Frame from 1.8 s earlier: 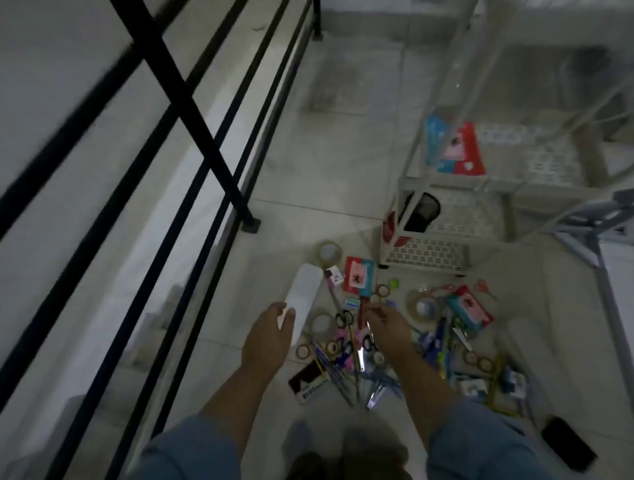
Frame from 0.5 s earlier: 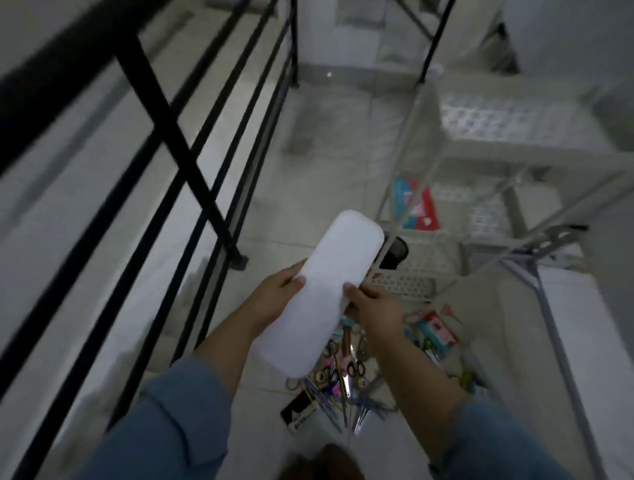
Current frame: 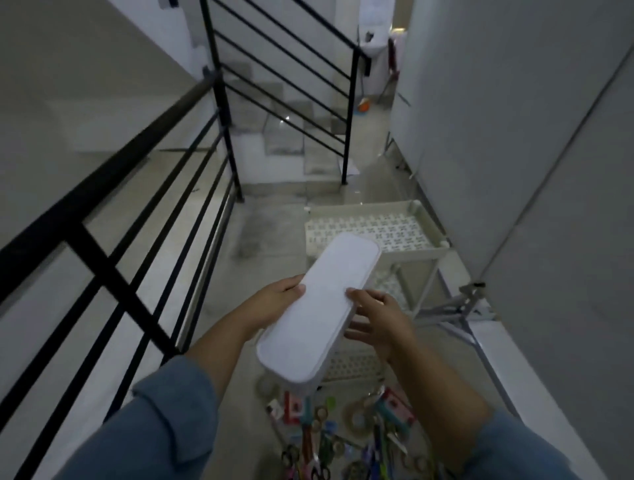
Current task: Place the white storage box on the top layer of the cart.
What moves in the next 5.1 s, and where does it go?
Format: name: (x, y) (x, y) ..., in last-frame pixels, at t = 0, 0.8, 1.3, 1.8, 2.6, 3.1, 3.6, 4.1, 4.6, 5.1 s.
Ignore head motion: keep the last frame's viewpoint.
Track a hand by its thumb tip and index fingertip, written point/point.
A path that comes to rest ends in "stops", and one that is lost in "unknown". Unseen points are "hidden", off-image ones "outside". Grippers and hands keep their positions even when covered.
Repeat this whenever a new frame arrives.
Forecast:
white lidded storage box: (319, 309) (366, 224) (360, 219) (358, 214) stops
greyish-white lidded storage box: (460, 453) (460, 453) (460, 453) (460, 453) (460, 453) (460, 453) (460, 453) (458, 452) (512, 421) (429, 314)
left hand: (307, 284)/(314, 275) (351, 228)/(367, 210) (326, 226)/(356, 209) (353, 219)/(351, 204) (449, 294)/(434, 269) outside/(590, 453) (488, 434)/(469, 421) (437, 419)/(420, 411) (474, 386)/(447, 381) (371, 297)/(347, 301)
right hand: (344, 291)/(355, 295) (382, 216)/(389, 225) (395, 223)/(389, 207) (390, 222)/(390, 202) (479, 298)/(475, 283) outside outside/(542, 478) outside (580, 449)/(596, 451) (505, 322)/(517, 316)

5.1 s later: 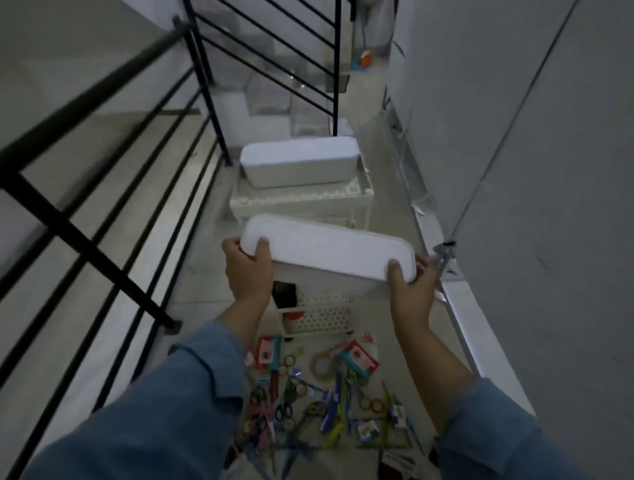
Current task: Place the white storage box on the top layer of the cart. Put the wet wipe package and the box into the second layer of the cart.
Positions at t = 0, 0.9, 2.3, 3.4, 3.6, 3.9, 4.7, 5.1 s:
greyish-white lidded storage box: (328, 254) (302, 176) hidden hidden hidden hidden hidden hidden
red and teal wet wipe pack: (268, 352) (268, 352) (268, 352) (269, 353) (270, 353) (275, 354) (280, 355) (280, 357)
red and teal wet wipe pack: (359, 359) (359, 359) (359, 359) (355, 361) (347, 356) (317, 349) (293, 356) (290, 356)
left hand: (261, 236)/(243, 241) (252, 173)/(242, 179) (294, 362)/(288, 354) (272, 360)/(255, 359) (277, 362)/(262, 359) (273, 358)/(271, 357) (286, 351)/(289, 348) (285, 352)/(289, 348)
right hand: (395, 260)/(413, 255) (352, 171)/(361, 164) (324, 359)/(329, 352) (352, 367)/(372, 360) (346, 359)/(359, 347) (313, 350)/(319, 344) (293, 353)/(294, 348) (287, 353)/(290, 346)

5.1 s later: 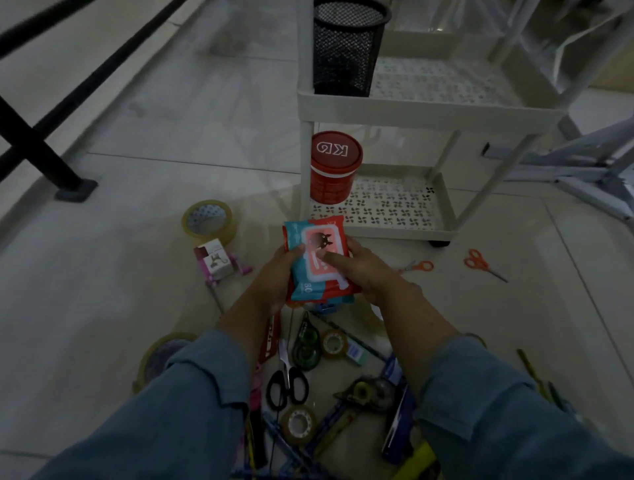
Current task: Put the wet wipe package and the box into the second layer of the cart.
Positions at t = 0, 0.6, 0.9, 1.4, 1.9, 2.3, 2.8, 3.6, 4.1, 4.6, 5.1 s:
red and teal wet wipe pack: (291, 262) (326, 161) hidden outside outside outside hidden hidden hidden hidden hidden
red and teal wet wipe pack: (320, 258) (388, 150) hidden hidden outside outside outside hidden hidden hidden hidden
left hand: (308, 244)/(317, 238) (301, 77)/(318, 114) outside outside outside outside outside (271, 329)/(275, 314) (372, 344)/(363, 319) (481, 457)/(486, 412) outside/(520, 452)
right hand: (314, 247)/(320, 238) (385, 128)/(375, 141) unknown

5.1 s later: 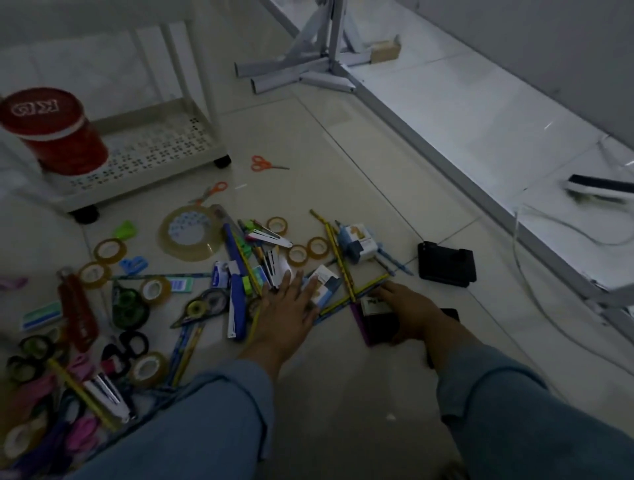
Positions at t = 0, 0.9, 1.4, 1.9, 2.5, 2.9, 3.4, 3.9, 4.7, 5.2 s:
maroon and white stamp pad box: (377, 319) (374, 333) (300, 249) (210, 264) (111, 323) (87, 343) (104, 385) (106, 387) (110, 303) (79, 179)
maroon and white stamp pad box: outside outside outside outside outside outside outside outside (71, 331) (46, 207)
left hand: (320, 301)/(316, 270) (321, 298)/(312, 265) (271, 236)/(295, 240) (177, 257)/(203, 253) (57, 341)/(97, 325) (29, 364)/(79, 343) (21, 382)/(53, 383) outside (24, 326)/(23, 337) outside/(30, 219)
right hand: (389, 343)/(368, 288) (389, 350)/(364, 300) (285, 273)/(301, 226) (194, 283)/(196, 231) (77, 370)/(67, 293) (63, 389)/(33, 323) (68, 384)/(62, 370) (80, 386)/(84, 379) (85, 293)/(70, 307) (10, 162)/(28, 186)

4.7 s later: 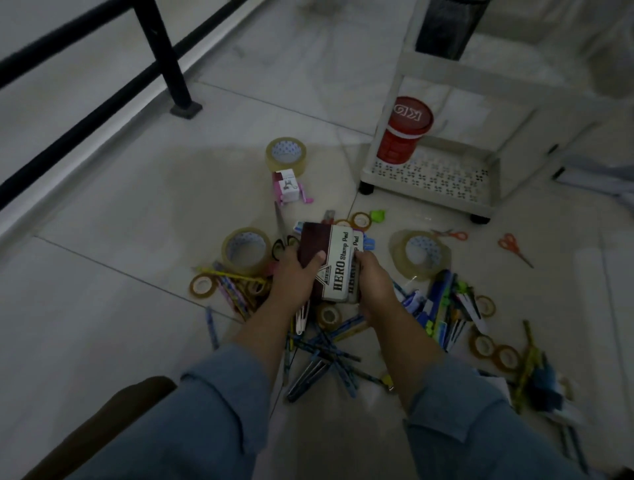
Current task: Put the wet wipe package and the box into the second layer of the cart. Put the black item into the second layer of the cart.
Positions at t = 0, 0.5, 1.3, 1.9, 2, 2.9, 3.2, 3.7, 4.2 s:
maroon and white stamp pad box: (356, 265) (443, 200) outside outside outside outside outside hidden hidden
maroon and white stamp pad box: (326, 261) (408, 198) outside outside outside outside outside stops
left hand: (326, 247)/(310, 246) (407, 179)/(390, 201) outside outside outside outside outside outside (612, 431)/(608, 410)
right hand: (356, 251)/(340, 250) (429, 176)/(414, 188) outside outside outside outside outside outside outside

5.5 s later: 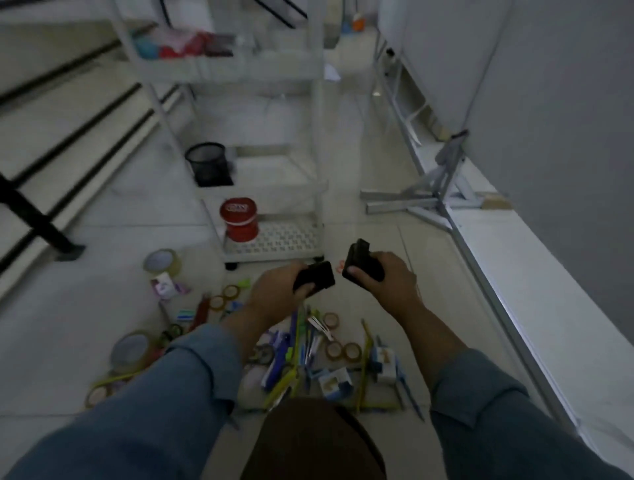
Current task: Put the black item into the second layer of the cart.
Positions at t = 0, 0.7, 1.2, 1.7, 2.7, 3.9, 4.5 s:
bulky black hole punch: (363, 263) (260, 41) (282, 33) (273, 50) (257, 45) stops
flat black rectangular case: (314, 278) (197, 53) (196, 7) (211, 15) (270, 39) (274, 38) (269, 33)
left hand: (312, 281)/(305, 271) (188, 57)/(186, 56) (183, 1)/(187, 1) (199, 7)/(201, 7) (229, 45)/(227, 28) (238, 74)/(234, 54) (233, 87)/(224, 60)
right hand: (346, 267)/(363, 271) (241, 69)/(261, 40) (265, 47)/(283, 42) (274, 52)/(283, 47) (287, 28)/(286, 20) (266, 42)/(278, 38) (258, 38)/(261, 36)

